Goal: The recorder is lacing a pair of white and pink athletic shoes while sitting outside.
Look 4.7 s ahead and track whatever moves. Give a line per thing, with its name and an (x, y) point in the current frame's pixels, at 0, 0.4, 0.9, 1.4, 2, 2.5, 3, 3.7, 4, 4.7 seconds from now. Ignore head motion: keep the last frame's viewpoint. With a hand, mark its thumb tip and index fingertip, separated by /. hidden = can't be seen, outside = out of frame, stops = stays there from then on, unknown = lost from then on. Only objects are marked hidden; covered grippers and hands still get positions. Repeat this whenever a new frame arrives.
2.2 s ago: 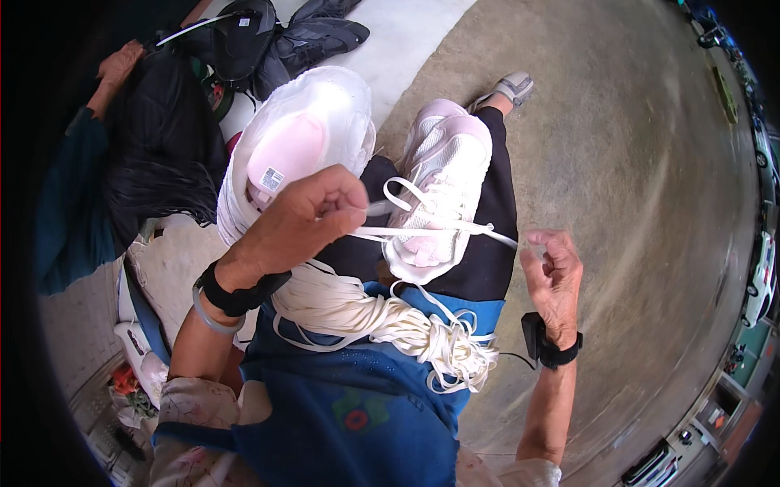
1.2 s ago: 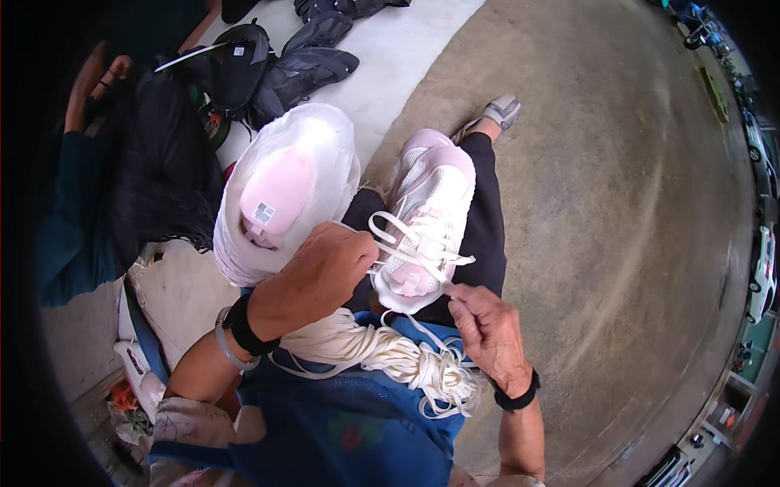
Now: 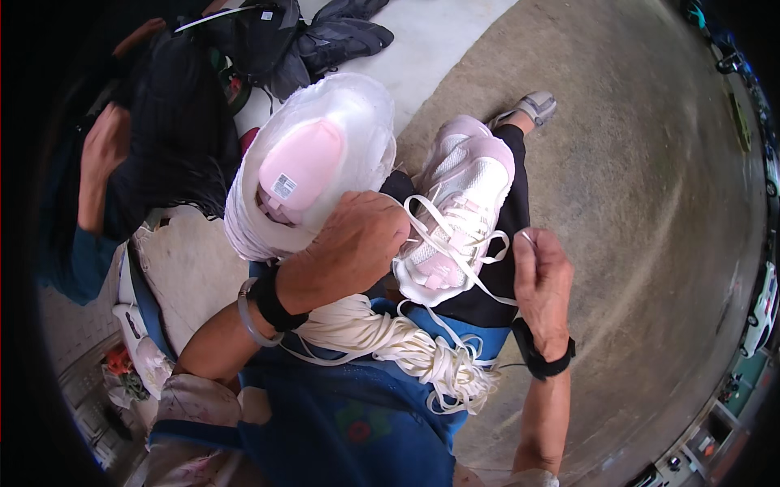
white shoelace: (448, 245) (450, 245) (450, 246) (454, 242) (441, 230) (446, 233) (447, 229) (446, 224) (459, 241) (427, 219)
left hand: (394, 234)/(396, 235) (399, 233)/(395, 237) (401, 233)/(400, 238) (402, 251)/(410, 237) (400, 246)/(406, 239) (398, 256)/(421, 247) (455, 275)/(454, 267) (459, 265)/(449, 265) (440, 214)/(434, 226) (459, 163)/(457, 156)
right hand: (520, 246)/(519, 238) (491, 302)/(491, 290) (490, 277)/(497, 271) (488, 289)/(488, 279) (482, 274)/(482, 271) (477, 271)/(481, 268) (471, 279)/(481, 269) (469, 278)/(484, 263) (470, 282)/(488, 261) (464, 210)/(465, 209)

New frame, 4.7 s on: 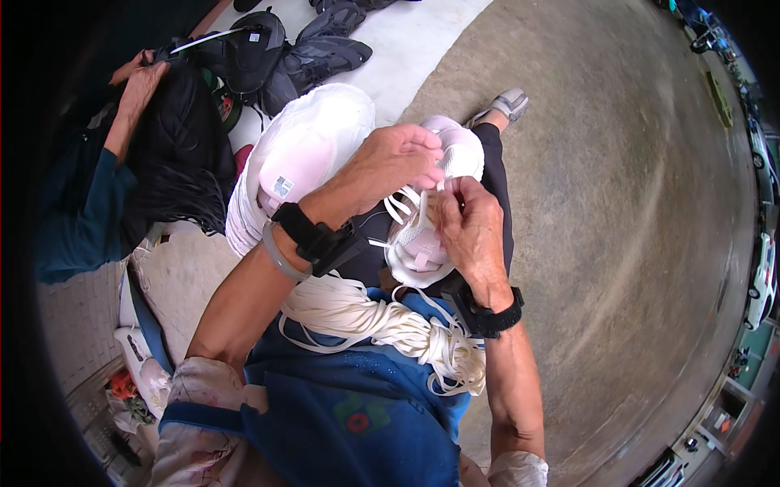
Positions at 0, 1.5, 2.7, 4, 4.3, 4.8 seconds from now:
white and pink shoe upper: (429, 209) (446, 206) (451, 218) (404, 254) hidden hidden
white and pink shoe upper: hidden hidden (424, 159) (434, 188) (432, 199) (432, 198)
white shoelace: (414, 207) (448, 216) (414, 206) hidden hidden hidden
left hand: (437, 153)/(436, 149) (435, 186)/(427, 187) (422, 278)/(422, 261) (409, 196)/(399, 185) (402, 216)/(400, 200) (407, 213)/(394, 201)
right hand: (447, 197)/(448, 196) (479, 232)/(480, 229) (452, 236)/(448, 223) (447, 216)/(459, 220) (445, 231)/(457, 233) (435, 235)/(453, 234)

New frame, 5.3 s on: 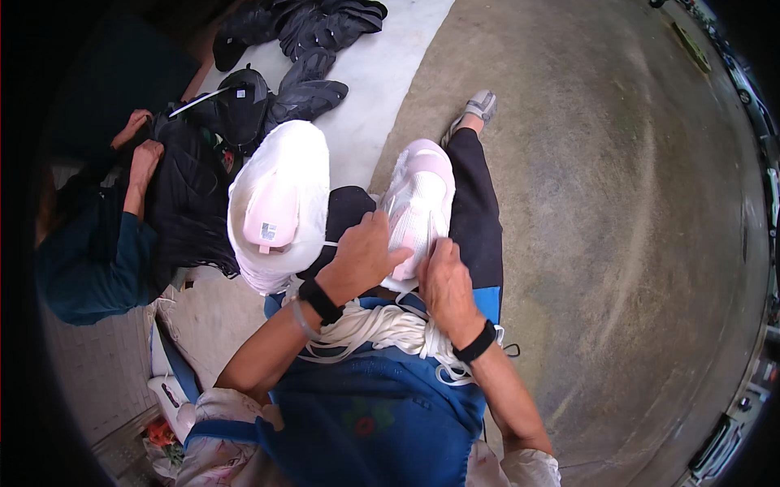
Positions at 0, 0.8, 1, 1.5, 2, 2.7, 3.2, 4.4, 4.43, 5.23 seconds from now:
white shoelace: hidden hidden hidden (483, 342) (487, 345) (581, 353) (646, 298) (407, 274) (408, 275) (414, 251)
left hand: (406, 250)/(381, 229) (402, 243)/(380, 224) (411, 270)/(404, 260) (439, 356)/(465, 327) (446, 362)/(463, 327) (451, 358)/(470, 327) (460, 325)/(471, 309) (399, 279)/(403, 287) (400, 283)/(403, 292) (395, 256)/(403, 252)
right hand: (427, 262)/(439, 254) (446, 245)/(455, 229) (513, 295)/(513, 293) (493, 355)/(495, 345) (497, 354)/(496, 345) (672, 360)/(669, 353) (670, 297)/(662, 290) (401, 244)/(379, 257) (407, 239)/(383, 252) (390, 278)/(388, 256)

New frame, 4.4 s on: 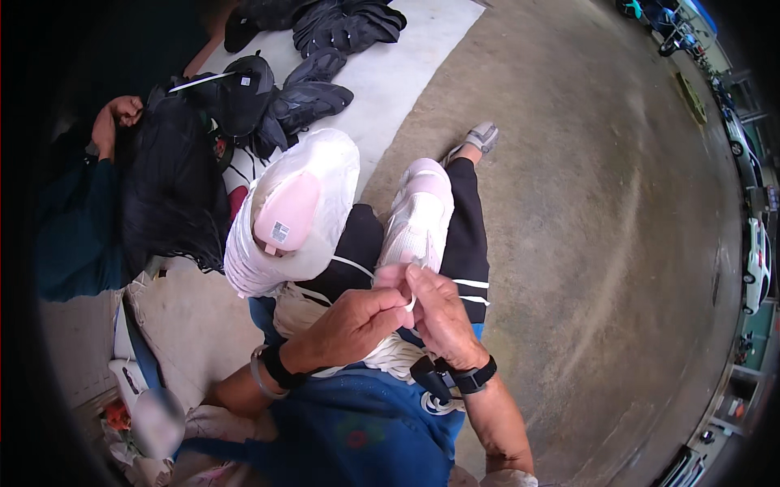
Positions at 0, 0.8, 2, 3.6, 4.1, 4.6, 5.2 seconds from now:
white and pink shoe upper: (417, 224) (417, 224) (416, 234) stops
white shoelace: (411, 303) (416, 280) (412, 307) (398, 306) stops
left hand: (403, 312)/(404, 319) (399, 283)/(406, 279) (391, 257)/(390, 232) (408, 229)/(409, 221) stops
right hand: (414, 269)/(386, 277) (390, 304)/(388, 280) (440, 250)/(439, 248) (438, 247)/(439, 240) (435, 241)/(437, 236) stops

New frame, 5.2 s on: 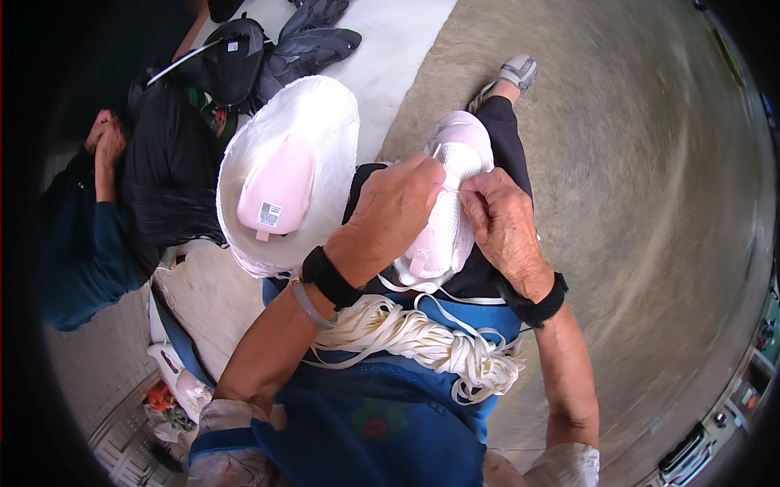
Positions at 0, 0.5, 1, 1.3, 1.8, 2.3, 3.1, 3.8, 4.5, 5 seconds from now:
white shoelace: (424, 289) (432, 293) (427, 292) (429, 292) (428, 291) (428, 292) (498, 184) (458, 223) (440, 280) (407, 377)
left hand: (437, 188)/(436, 182) (439, 195)/(440, 179) (436, 198)/(437, 183) (440, 198)/(441, 186) (430, 195)/(430, 183) (437, 192)/(435, 185) (386, 195)/(388, 174) (434, 252)/(440, 256) unknown
right hand: (470, 197)/(472, 190) (471, 207)/(472, 199) (471, 208)/(472, 200) (471, 212)/(471, 202) (459, 217)/(453, 198) (463, 217)/(470, 195) (400, 297)/(383, 285) (448, 224)/(440, 218) (495, 248)/(496, 235) (524, 344)/(540, 308)

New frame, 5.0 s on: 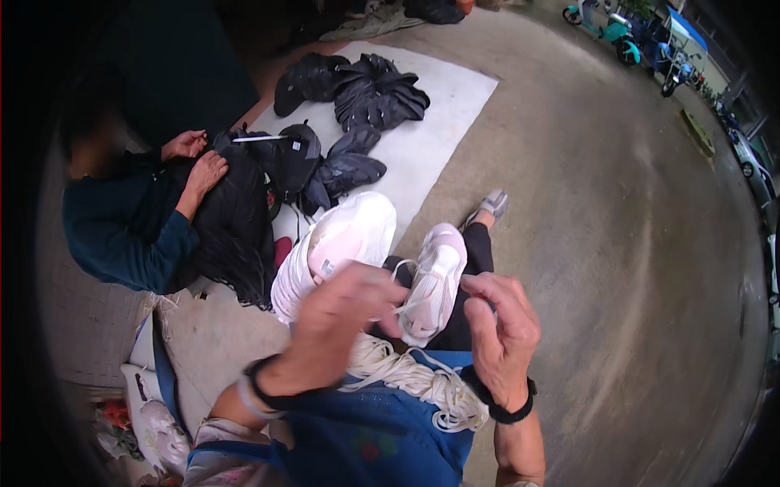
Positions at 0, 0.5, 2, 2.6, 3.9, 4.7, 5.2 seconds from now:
white shoelace: (414, 286) (400, 275) (434, 279) (436, 281) (420, 269) (439, 279) (434, 279)
left hand: (356, 294)/(379, 305) (434, 301)/(445, 304) (413, 274)/(415, 271) (419, 275)/(408, 278) (409, 280)/(404, 284) (409, 278)/(406, 283) (409, 276)/(412, 285)
right hand: (465, 302)/(468, 281) (454, 302)/(449, 290) (456, 291)/(456, 281) (462, 292)/(464, 286) (442, 284)/(438, 273) (457, 289)/(458, 287) (456, 291)/(457, 289)

